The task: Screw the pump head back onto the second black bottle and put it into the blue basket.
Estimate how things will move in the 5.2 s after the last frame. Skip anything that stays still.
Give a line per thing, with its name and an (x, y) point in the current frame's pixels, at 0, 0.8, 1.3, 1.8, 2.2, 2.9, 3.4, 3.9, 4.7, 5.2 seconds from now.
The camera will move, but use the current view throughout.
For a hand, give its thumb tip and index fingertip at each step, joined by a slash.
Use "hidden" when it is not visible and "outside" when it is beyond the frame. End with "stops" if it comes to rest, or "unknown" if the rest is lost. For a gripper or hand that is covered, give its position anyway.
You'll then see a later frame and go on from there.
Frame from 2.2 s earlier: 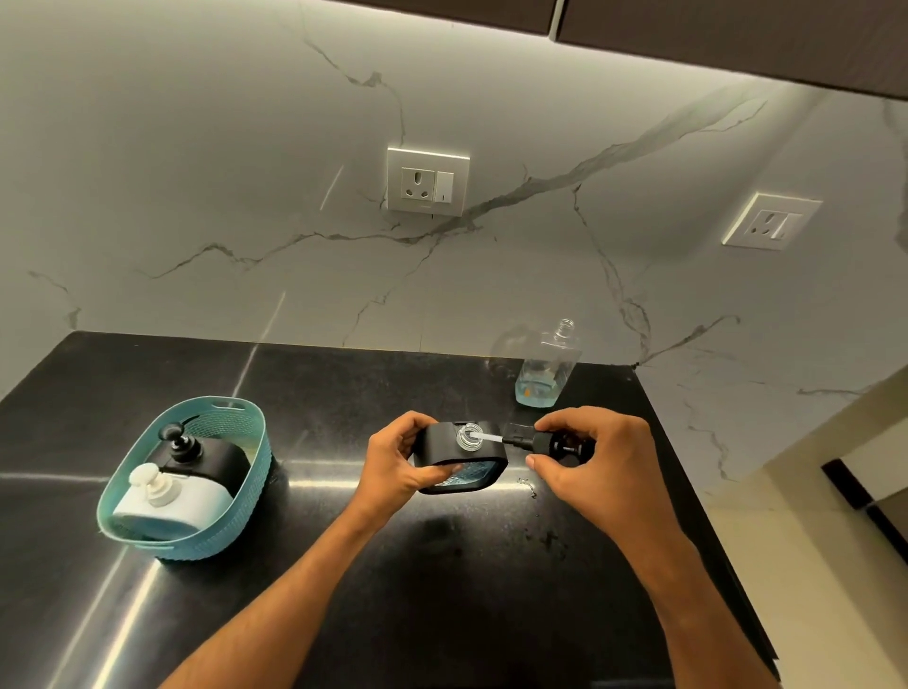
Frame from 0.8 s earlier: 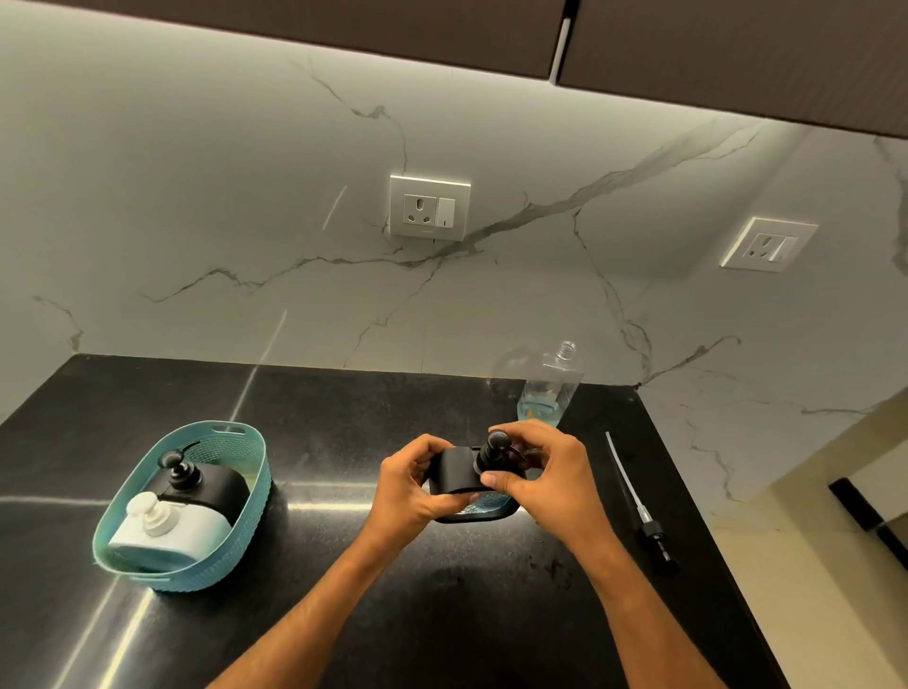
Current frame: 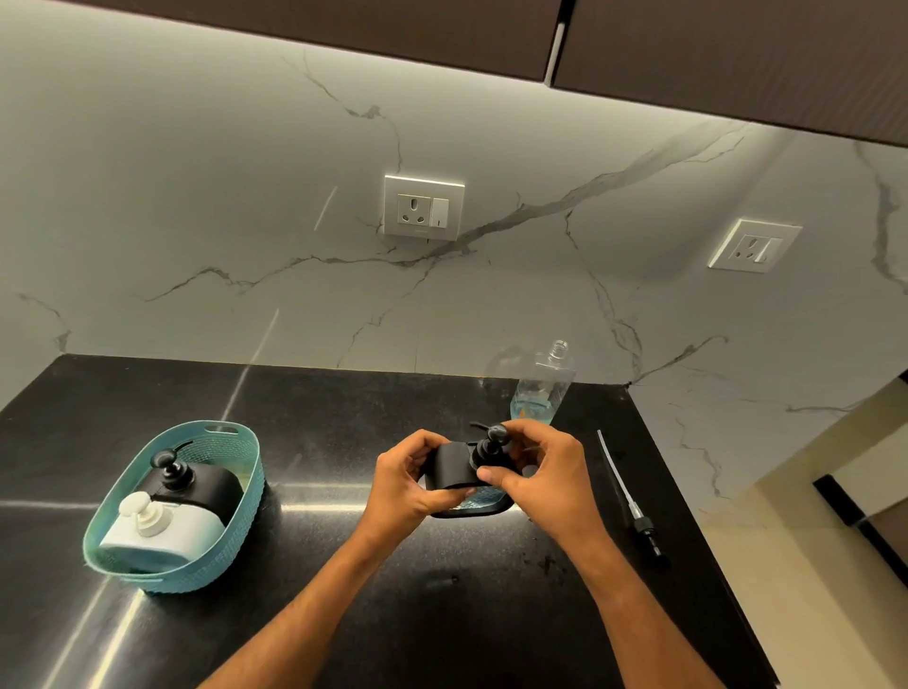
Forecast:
black soap bottle: (467, 477) (464, 473) (463, 471) (456, 467) (446, 465) (384, 445) (225, 396) (200, 429) (219, 451) (213, 451)
black pump head with short tube: (492, 443) (489, 440) (488, 438) (480, 433) (468, 431) (403, 410) (238, 354) (201, 393) (216, 432) (208, 434)
left hand: (472, 487)/(448, 453) (473, 478)/(448, 446) (470, 477)/(446, 444) (463, 473)/(439, 441) (452, 471)/(427, 441) (374, 453)/(359, 412) (204, 406)/(203, 351) (165, 439)/(176, 391) (172, 457)/(193, 425) (128, 476)/(129, 454)
right hand: (478, 475)/(491, 434) (472, 471)/(493, 419) (464, 467)/(484, 427) (452, 460)/(478, 431) (444, 458)/(466, 431) (410, 461)/(401, 407) (237, 411)/(244, 367) (203, 442)/(211, 408) (223, 470)/(227, 434) (233, 481)/(263, 429)

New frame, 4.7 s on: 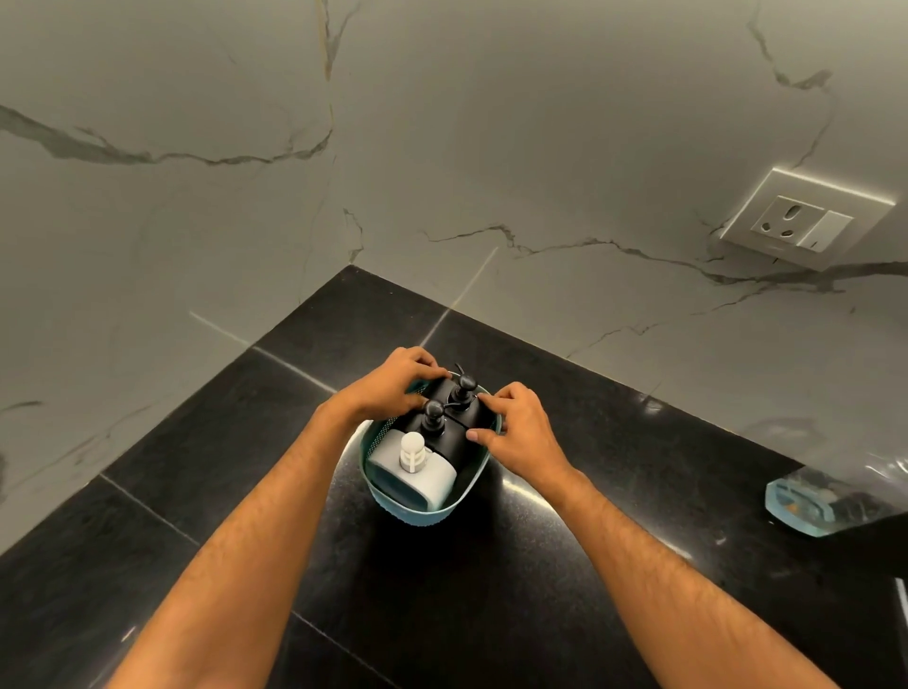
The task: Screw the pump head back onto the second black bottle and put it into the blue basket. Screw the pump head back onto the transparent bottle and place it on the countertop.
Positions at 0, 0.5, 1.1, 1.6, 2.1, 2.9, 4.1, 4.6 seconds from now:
black soap bottle: (463, 408) (458, 406) (458, 406) (477, 398) (568, 375) (593, 378) (596, 372) (599, 372)
black pump head with short tube: (464, 389) (457, 388) (457, 388) (475, 379) (579, 346) (605, 354) (608, 348) (610, 347)
blue plastic basket: (428, 455) (430, 452) (427, 451) (440, 431) (530, 372) (561, 372) stops
left hand: (426, 398)/(447, 374) (395, 402)/(397, 381) (399, 497)/(400, 482) (397, 468)/(406, 454) (470, 353)/(479, 357) (505, 349)/(511, 351) (517, 355)/(521, 359) (595, 388)/(594, 391)
right hand: (467, 432)/(476, 396) (471, 444)/(503, 403) (482, 394)/(473, 383) (501, 391)/(488, 389) (593, 392)/(584, 389) (619, 395)/(616, 396) (627, 396)/(620, 389) (716, 428)/(725, 411)

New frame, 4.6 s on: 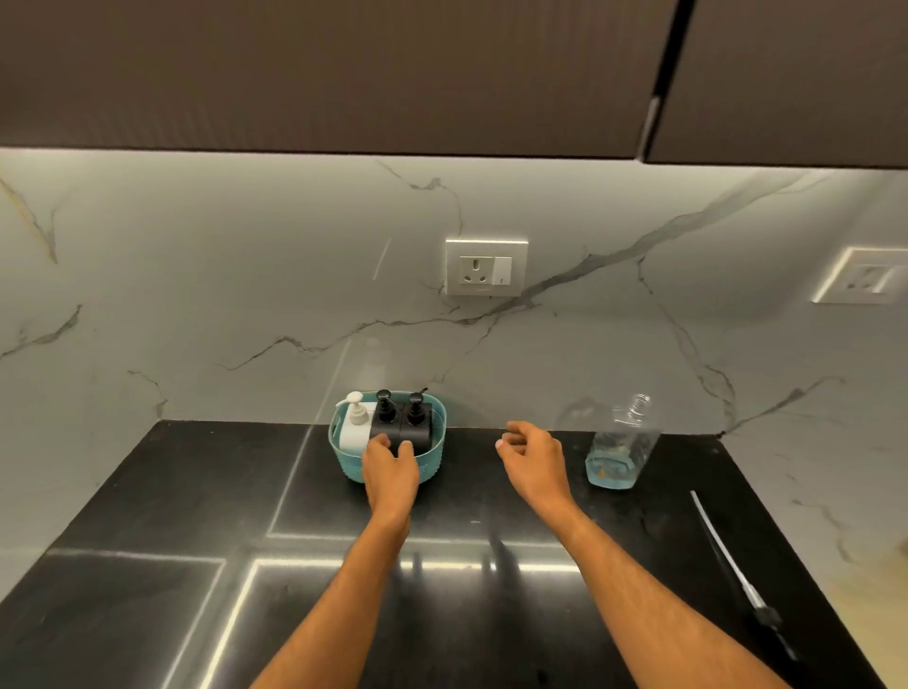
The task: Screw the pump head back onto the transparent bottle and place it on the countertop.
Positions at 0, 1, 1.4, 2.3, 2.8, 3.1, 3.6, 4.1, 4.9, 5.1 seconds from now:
transparent bottle: (621, 446) (623, 444) (621, 445) (559, 444) (525, 449) (521, 452) (539, 466) (569, 485) (586, 483) (585, 479)
black pump head with long tube: (756, 601) (757, 563) (759, 582) (743, 445) (722, 419) (702, 429) (663, 414) (628, 426) (633, 419) (629, 415)
left hand: (405, 449)/(406, 451) (647, 452)/(599, 414) (649, 452)/(617, 420) (586, 450)/(550, 418) (551, 458)/(514, 425) (544, 466)/(509, 430) (564, 488)/(529, 447) (603, 505)/(563, 460) (620, 489)/(582, 449) (622, 486)/(583, 446)
right hand: (504, 441)/(510, 423) (731, 567)/(742, 546) (740, 604)/(752, 579) (699, 451)/(735, 459) (675, 413)/(699, 401) (655, 423)/(678, 409) (610, 421)/(648, 355) (583, 450)/(603, 374) (583, 443)/(608, 402) (596, 442)/(614, 409)

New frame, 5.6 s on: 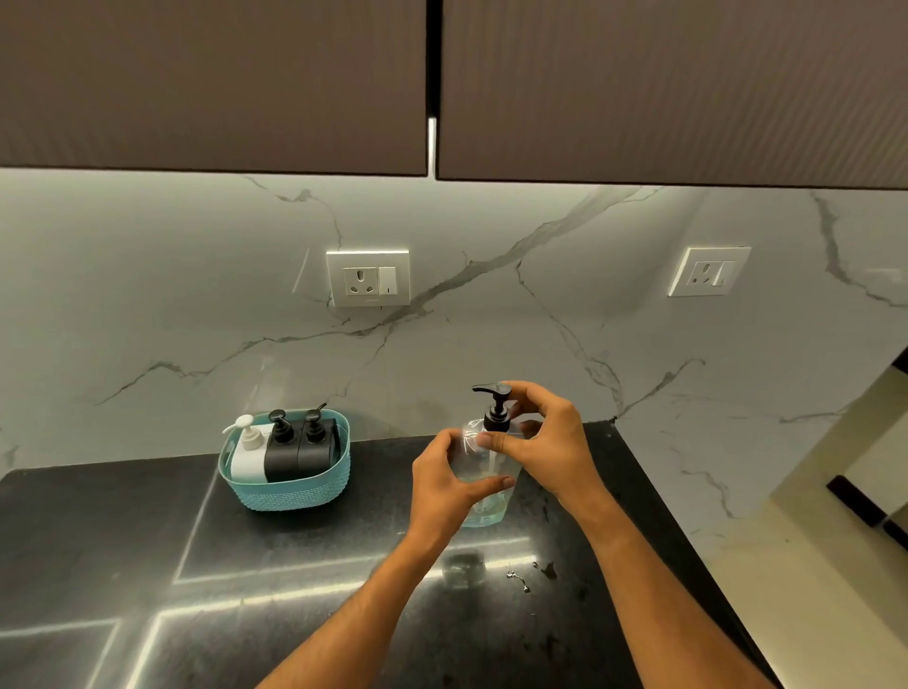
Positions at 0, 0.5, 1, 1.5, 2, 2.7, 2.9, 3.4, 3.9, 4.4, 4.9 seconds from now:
transparent bottle: (487, 475) (500, 475) (512, 475) (510, 471) (513, 467) (513, 468) (517, 469) (547, 460) (572, 426) (567, 409) (559, 409)
black pump head with long tube: (497, 411) (512, 409) (528, 408) (526, 408) (526, 405) (528, 408) (530, 407) (566, 395) (586, 375) (581, 360) (568, 360)
left hand: (512, 478)/(479, 443) (525, 478)/(491, 441) (540, 481)/(505, 445) (536, 476)/(502, 438) (538, 472)/(505, 437) (539, 473)/(504, 439) (542, 473)/(508, 439) (575, 463)/(538, 435) (593, 435)/(557, 408) (582, 418)/(553, 394) (575, 415)/(544, 393)
right hand: (477, 439)/(495, 393) (492, 438)/(508, 408) (505, 438)/(522, 409) (501, 434)/(522, 408) (499, 432)/(529, 403) (520, 407)/(520, 385) (535, 398)/(531, 380) (551, 381)/(570, 384) (578, 374)/(577, 346) (563, 362)/(589, 350) (555, 378)/(576, 349)

